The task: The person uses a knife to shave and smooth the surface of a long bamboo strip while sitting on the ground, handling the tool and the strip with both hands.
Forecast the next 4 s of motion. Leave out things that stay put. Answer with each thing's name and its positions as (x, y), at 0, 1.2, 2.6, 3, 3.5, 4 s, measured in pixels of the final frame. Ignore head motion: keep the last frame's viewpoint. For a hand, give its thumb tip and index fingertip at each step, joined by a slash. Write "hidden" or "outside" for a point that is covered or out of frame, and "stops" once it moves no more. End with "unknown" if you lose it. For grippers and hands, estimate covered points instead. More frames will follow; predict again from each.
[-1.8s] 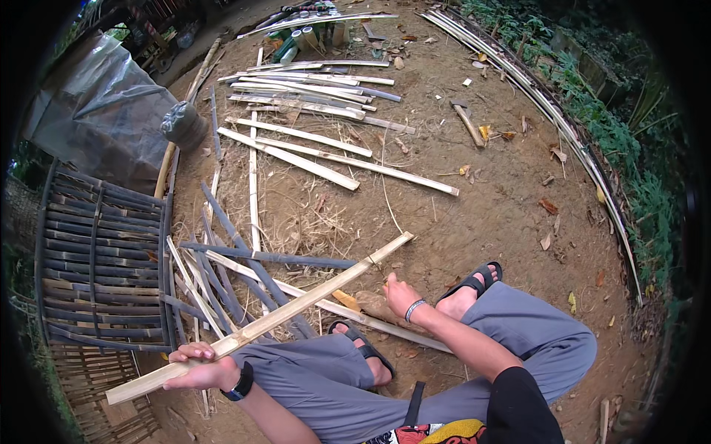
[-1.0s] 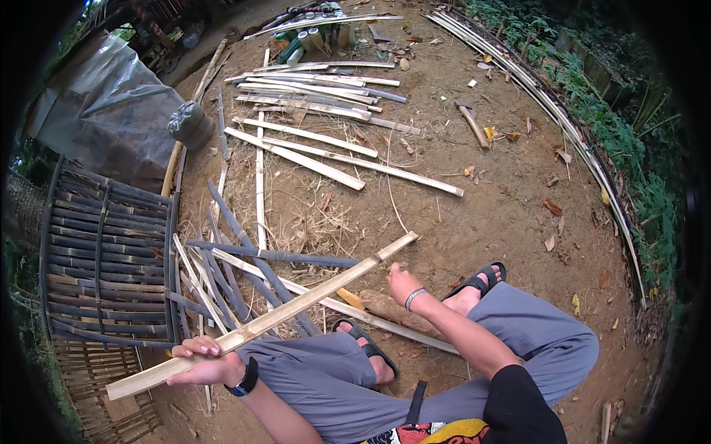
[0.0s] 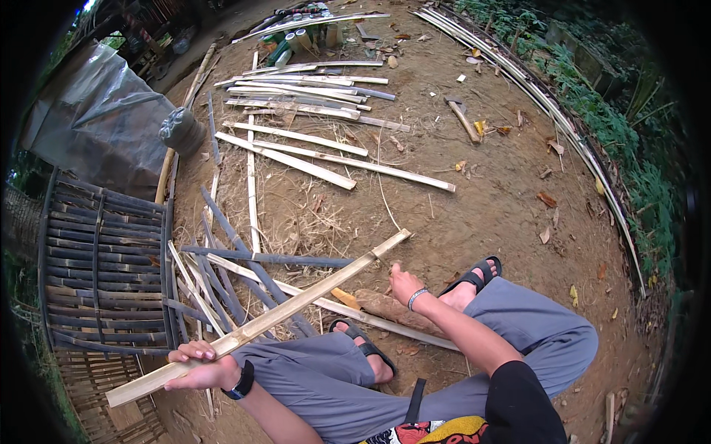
long bamboo strip: (277, 315) hidden (286, 306) (288, 303) (282, 308) (283, 308)
knife with yellow handle: (389, 266) (400, 261) (397, 261) (408, 250) (391, 258) (384, 261)
right hand: (391, 276)/(399, 272) (404, 268)/(406, 265) (405, 269)/(407, 265) (412, 258)/(414, 255) (399, 266)/(400, 265) (398, 268)/(399, 266)

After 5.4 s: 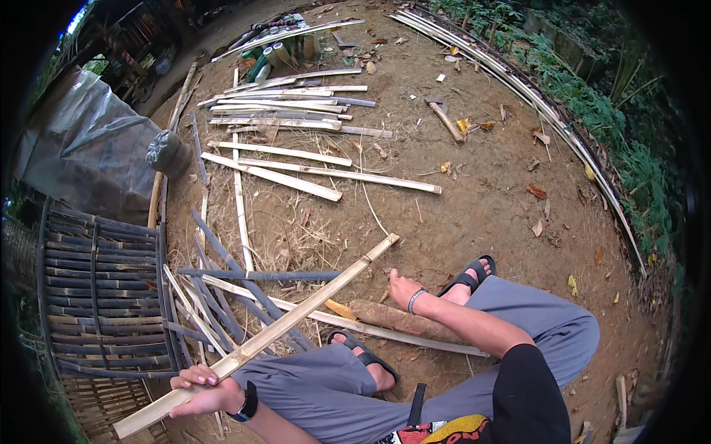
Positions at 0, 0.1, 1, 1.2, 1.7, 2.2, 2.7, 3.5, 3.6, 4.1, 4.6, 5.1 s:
long bamboo strip: (274, 331) (273, 346) (281, 343) (279, 342) (282, 344) (284, 342) (282, 344) (286, 345) (291, 346) (259, 353) (251, 364) (250, 359)
knife with yellow handle: (387, 273) (384, 287) (404, 274) (389, 275) (392, 277) (408, 271) (392, 282) (369, 297) (363, 306) (385, 288) (350, 322) (338, 328)
left hand: (170, 416)/(187, 385) (166, 431)/(181, 401) (160, 427)/(177, 397) (158, 427)/(175, 398) (160, 431)/(178, 398) (160, 435)/(177, 400) (162, 440)/(178, 406) outside/(181, 417) outside/(185, 422) (149, 435)/(184, 404) (151, 440)/(192, 427) (148, 431)/(188, 424)
right hand: (397, 288)/(397, 279) (394, 298)/(395, 288) (409, 282)/(410, 279) (399, 283)/(400, 279) (400, 286)/(401, 281) (413, 282)/(413, 278) (403, 289)/(404, 285) (382, 308)/(382, 302) (377, 313)/(378, 307) (383, 305)/(393, 297) (352, 337)/(363, 328) (346, 343)/(351, 329)

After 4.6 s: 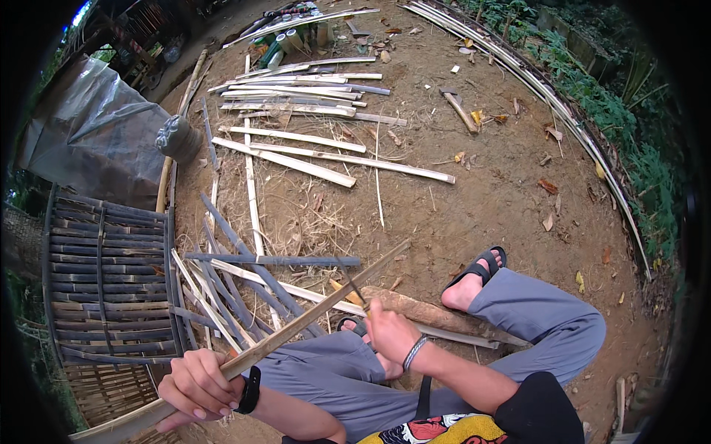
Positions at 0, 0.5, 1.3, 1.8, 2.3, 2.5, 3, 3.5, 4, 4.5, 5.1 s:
long bamboo strip: (267, 345) (265, 340) (252, 351) (242, 351) (253, 353) (261, 351) (270, 341) (270, 337) (266, 336) (277, 341) (266, 333)
knife with yellow handle: (366, 305) (353, 312) (404, 281) (381, 311) (377, 305) (356, 329) (384, 306) (389, 294) (381, 294) (416, 283) (377, 296)
left hand: (156, 427)/(200, 413) (152, 417)/(196, 409) (174, 392)/(201, 406) (159, 411)/(181, 379) (158, 419)/(199, 400) (162, 425)/(203, 407) (157, 416)/(197, 402) (151, 403)/(190, 392) (151, 399)/(189, 391) (162, 420)/(201, 406) (146, 391)/(182, 385)
right hand: (367, 321)/(378, 312) (361, 327)/(366, 313) (406, 298)/(414, 285) (378, 331)/(387, 316) (376, 322)/(389, 311) (360, 348)/(371, 335) (380, 318)/(392, 311) (385, 305)/(397, 300) (381, 306)/(392, 299) (413, 293)/(423, 289) (380, 304)/(390, 297)

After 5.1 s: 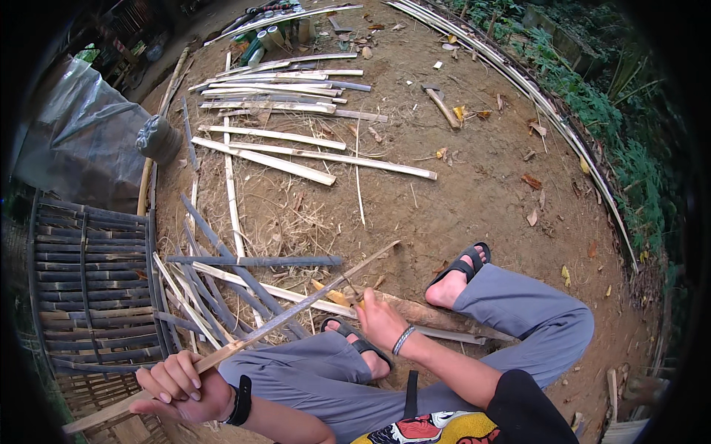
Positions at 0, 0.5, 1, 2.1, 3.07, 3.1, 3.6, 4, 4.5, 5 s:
long bamboo strip: (247, 341) (251, 329) (248, 329) (229, 344) (220, 339) (216, 341) (207, 326) (208, 326) (238, 307) (253, 337)
knife with yellow handle: (359, 297) (413, 261) (384, 269) (375, 276) (389, 260) (391, 258) (423, 231) (333, 311) (321, 284) (419, 241)
left hand: (132, 405)/(166, 398) (129, 388)/(164, 382) (123, 392)/(156, 387) (134, 381)/(165, 375) (124, 383)/(149, 376) (123, 388)/(148, 381) (162, 373)/(148, 308) (158, 384)/(182, 334) (157, 395)/(185, 354) (139, 419)/(167, 400)
right hand: (362, 305)/(373, 298) (412, 272)/(418, 268) (385, 279)/(391, 274) (371, 286)/(383, 279) (383, 277)/(392, 265) (383, 273)/(392, 260) (411, 251)/(416, 248) (336, 324)/(339, 310) (324, 293)/(334, 291) (406, 245)/(412, 251)

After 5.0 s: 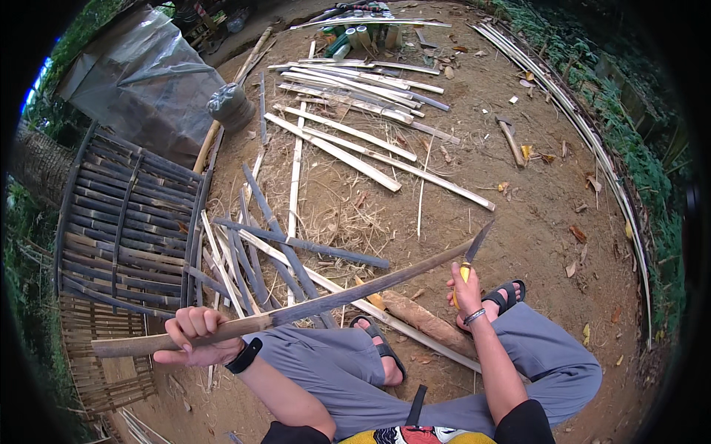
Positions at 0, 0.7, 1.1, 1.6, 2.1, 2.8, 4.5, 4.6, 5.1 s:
long bamboo strip: (298, 311) (293, 331) (284, 311) (317, 311) (324, 313) (333, 310) (342, 304) stops
knife with yellow handle: (467, 263) (489, 264) (474, 265) (375, 320) (391, 314) (400, 304) (422, 292) (406, 302) (420, 293)
left hand: (154, 358)/(191, 348) (185, 361)/(198, 376) (193, 360)/(224, 329) (212, 354)/(262, 337) (210, 359)/(259, 340) (207, 354)/(256, 341) (205, 346)/(257, 337) stops
right hand: (455, 264)/(457, 271) (471, 260)/(472, 259) (462, 261)/(461, 271) (376, 331)/(388, 323) (388, 329)/(403, 316) (391, 322)/(403, 316) (412, 306)/(422, 299) (409, 309)/(419, 302) (419, 300)/(429, 293)

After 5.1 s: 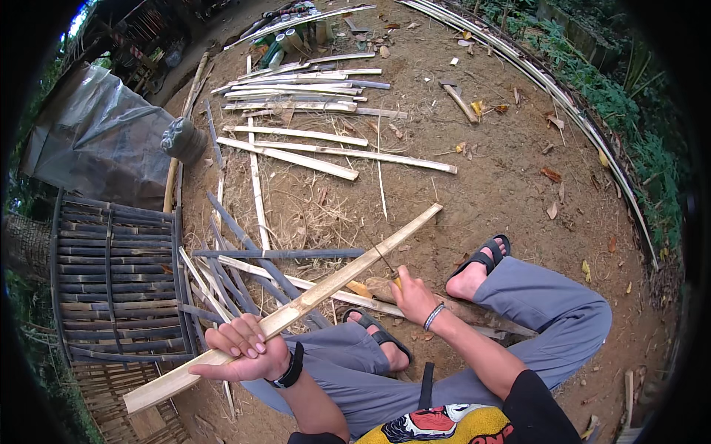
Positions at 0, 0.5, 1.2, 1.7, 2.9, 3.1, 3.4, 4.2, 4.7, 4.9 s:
long bamboo strip: (302, 303) (304, 301) (304, 297) (298, 295) (307, 282) (312, 279) (311, 278) (318, 274) (284, 289) (276, 295)
knife with yellow handle: (394, 274) (408, 261) (399, 266) (396, 256) (417, 236) (426, 228) (427, 226) (446, 220) (360, 281) (371, 278)
left hand: (189, 371)/(233, 353) (186, 368)/(230, 350) (184, 360)/(226, 347) (181, 348)/(223, 343) (178, 338)/(217, 336) (181, 334)/(217, 332) (177, 334)/(213, 333) (179, 330)/(216, 329) (183, 340)/(216, 322) (189, 349)/(225, 329)
right hand: (395, 281)/(403, 272) (401, 271)/(409, 264) (401, 271)/(408, 261) (400, 261)/(409, 255) (421, 240)/(428, 234) (425, 234)/(433, 230) (428, 232)/(434, 229) (447, 228)/(450, 222) (362, 287)/(371, 278) (364, 294)/(374, 285)

